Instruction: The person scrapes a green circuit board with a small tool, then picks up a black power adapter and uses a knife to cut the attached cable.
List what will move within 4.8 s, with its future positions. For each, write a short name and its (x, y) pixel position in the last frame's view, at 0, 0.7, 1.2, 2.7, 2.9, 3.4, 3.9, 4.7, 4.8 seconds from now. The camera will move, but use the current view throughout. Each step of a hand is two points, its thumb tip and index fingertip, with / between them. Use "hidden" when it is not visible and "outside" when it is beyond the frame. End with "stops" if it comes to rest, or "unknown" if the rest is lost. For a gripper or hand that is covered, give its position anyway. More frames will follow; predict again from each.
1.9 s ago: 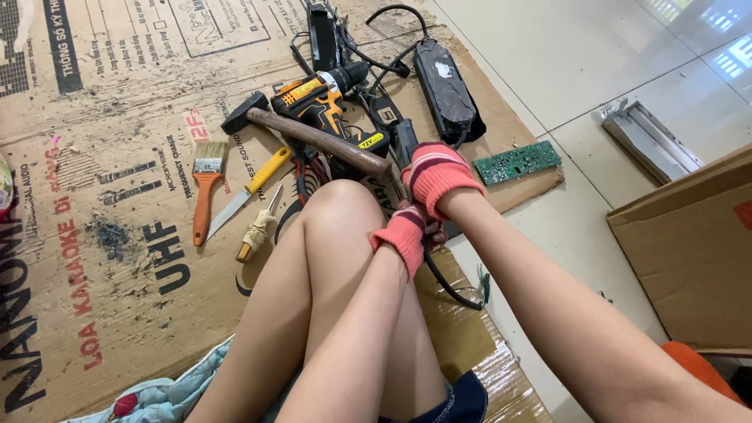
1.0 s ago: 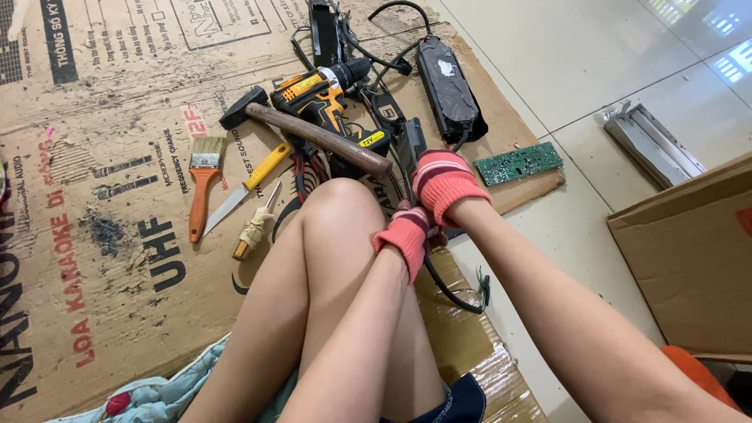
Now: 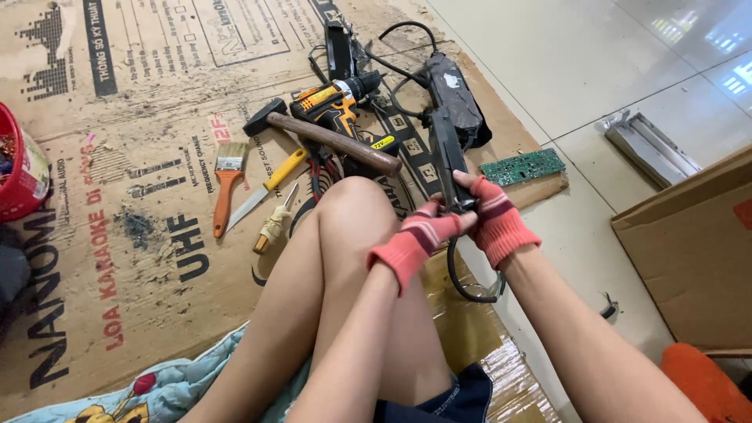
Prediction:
black power adapter with cables: (450, 159) (257, 165) (165, 327) outside outside (137, 397) (137, 388) (150, 369) (149, 370)
black plastic adapter cover: (448, 156) (262, 161) (167, 325) (132, 399) (139, 394) (145, 390) (139, 386) (137, 377) (132, 379)
left hand: (493, 214)/(464, 211) (283, 135)/(289, 161) (160, 297)/(183, 288) (57, 395)/(114, 374) (60, 400)/(114, 375) (91, 373)/(146, 358) (93, 363)/(154, 349) (40, 381)/(103, 355) (36, 372)/(116, 334)
right hand: (458, 173)/(445, 182) (273, 220)/(269, 199) (163, 288)/(176, 270) (121, 303)/(121, 300) (131, 296)/(134, 292) (119, 295)/(129, 292) (97, 296)/(104, 311) (97, 327)/(104, 310) (90, 355)/(107, 317)

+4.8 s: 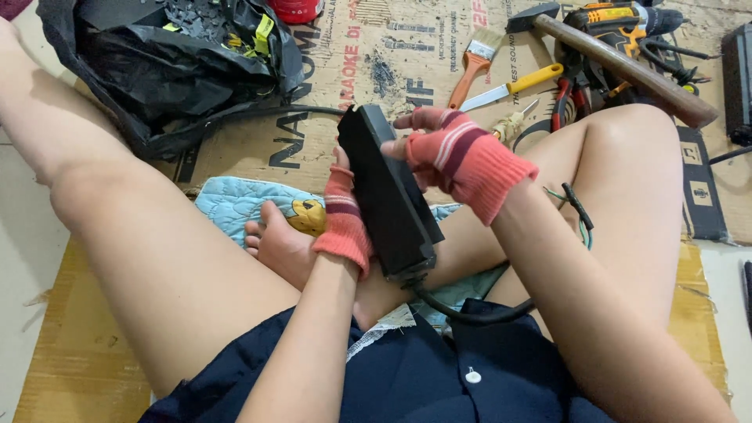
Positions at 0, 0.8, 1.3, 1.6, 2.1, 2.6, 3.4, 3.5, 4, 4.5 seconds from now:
black power adapter with cables: (395, 194) (403, 180) (404, 179) (404, 179) (398, 205) (397, 201) (401, 211) stops
black plastic adapter cover: (385, 193) (394, 176) (305, 191) (381, 149) (469, 148) (458, 158) (398, 128) (399, 134) (402, 141) (445, 103)
left hand: (336, 142)/(366, 153) (312, 150)/(388, 149) (324, 168)/(338, 179) (355, 187)/(345, 181) (388, 141)/(353, 143) (480, 174)/(462, 160) (443, 160)/(422, 149) (445, 152)/(422, 145) (454, 157)/(435, 153) (468, 106)/(463, 115)
right hand: (390, 148)/(396, 126) (394, 132)/(402, 90) (259, 182)/(256, 96) (383, 78)/(397, 65) (482, 87)/(489, 62) (449, 119)/(462, 90) (418, 187)/(421, 179) (414, 193)/(417, 191) (441, 194)/(441, 198) (506, 141)/(510, 133)

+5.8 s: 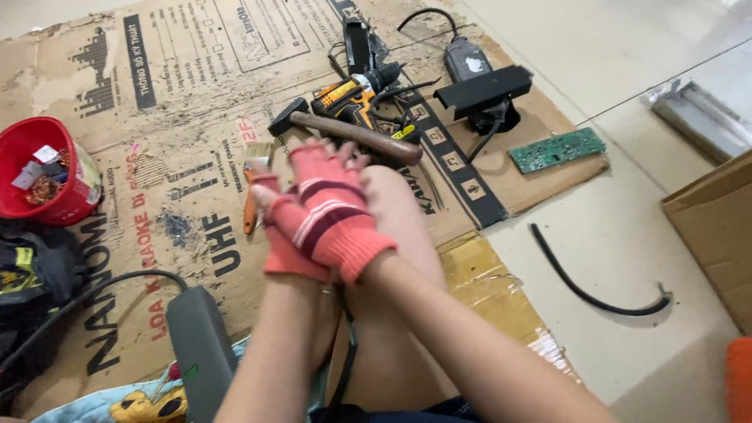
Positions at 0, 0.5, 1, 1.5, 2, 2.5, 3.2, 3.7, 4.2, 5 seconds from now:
black power adapter with cables: (202, 350) (202, 350) (202, 350) (192, 367) (184, 355) outside (144, 339) (150, 335) (166, 324) (168, 336)
yellow-handled knife: (285, 186) (285, 186) (285, 186) (285, 186) (285, 186) (285, 186) (285, 186) (285, 186) (285, 186) (272, 208)
left hand: (272, 153)/(331, 131) (220, 186)/(265, 160) (114, 319)/(130, 310) (98, 374)/(111, 362) (96, 360)/(111, 344) (29, 386)/(65, 362) (34, 410)/(51, 379) outside (208, 301)/(155, 290) (209, 308)/(165, 298)
right hand: (280, 171)/(308, 136) (261, 199)/(261, 174) (252, 217)/(253, 207) (169, 354)/(203, 335) (150, 355)/(186, 316) (49, 324)/(14, 312) (195, 350)/(162, 322) (200, 311)/(207, 287) (236, 260)/(241, 248) (288, 195)/(282, 180)

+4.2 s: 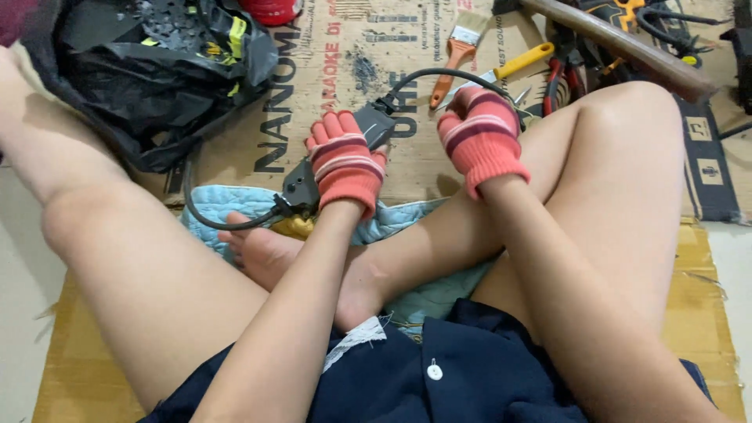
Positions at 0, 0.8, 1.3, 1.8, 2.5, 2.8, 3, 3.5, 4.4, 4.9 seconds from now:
black power adapter with cables: (338, 157) (338, 169) (334, 170) (327, 167) (320, 145) (319, 150) (323, 151) (326, 153) (327, 154) (337, 161)
yellow-handled knife: (499, 73) (471, 90) outside (390, 108) (389, 112) (359, 121) (361, 119) (363, 114) (389, 114) (385, 115)
left hand: (381, 154)/(345, 118) (384, 160)/(350, 131) (381, 168)/(345, 129) (376, 159)/(332, 118) (344, 106)/(317, 101) (343, 106)/(330, 104) (350, 112)/(338, 107) (360, 116)/(326, 114) (348, 113)/(337, 101) (362, 123)/(341, 114)
right hand: (442, 121)/(444, 113) (501, 81)/(498, 62) (462, 38)/(469, 30) (402, 108)/(395, 122) (396, 114)/(390, 83) (372, 131)/(364, 95) (375, 132)/(364, 109) (370, 125)/(371, 132) (387, 109)/(387, 120) (395, 106)/(383, 123)

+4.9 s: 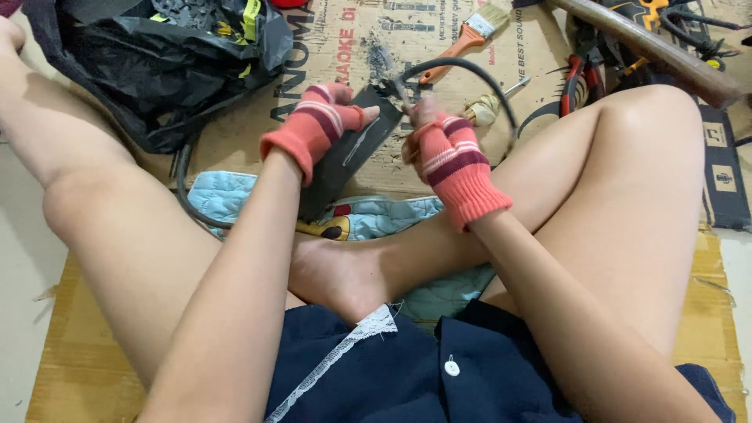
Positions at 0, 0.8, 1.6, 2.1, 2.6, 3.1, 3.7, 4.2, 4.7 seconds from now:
black power adapter with cables: (349, 150) (357, 121) (383, 112) (314, 59) (255, 167) (251, 136) (280, 145) (296, 130) (295, 123)
yellow-handled knife: (409, 103) (462, 89) (502, 75) (423, 121) (340, 180) (349, 189) (393, 148) (424, 146) (415, 144)
left hand: (378, 111)/(355, 101) (391, 96)/(363, 88) (411, 142)/(410, 112) (349, 65)/(297, 4) (283, 155)/(253, 125) (235, 132)/(270, 122) (304, 131)/(303, 95) (336, 151)/(328, 139) (309, 121)/(315, 116)
right hand: (417, 95)/(402, 113) (465, 36)/(441, 78) (471, 51)/(434, 71) (409, 73)/(376, 77) (312, 153)/(298, 167) (301, 158)/(290, 189) (353, 142)/(350, 137) (388, 127)/(384, 124) (374, 131)/(370, 128)

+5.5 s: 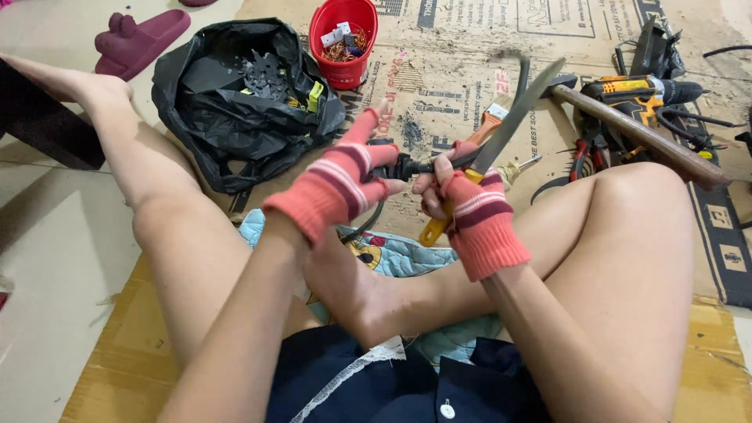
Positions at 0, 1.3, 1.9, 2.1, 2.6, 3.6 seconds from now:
black power adapter with cables: (374, 159) (384, 162) (342, 157) (336, 156) (327, 107) (330, 157)
yellow-handled knife: (484, 162) (481, 172) (457, 134) (437, 141) (508, 192) (396, 176)
left hand: (399, 174)/(404, 148) (414, 177)/(410, 171) (367, 156)/(344, 147) (368, 137)/(357, 136) (344, 87)/(362, 104) (328, 177)/(334, 191)
right hand: (435, 154)/(442, 155) (450, 155)/(442, 153) (406, 132)/(408, 131) (384, 157)/(385, 148) (451, 198)/(449, 173) (402, 177)/(389, 180)

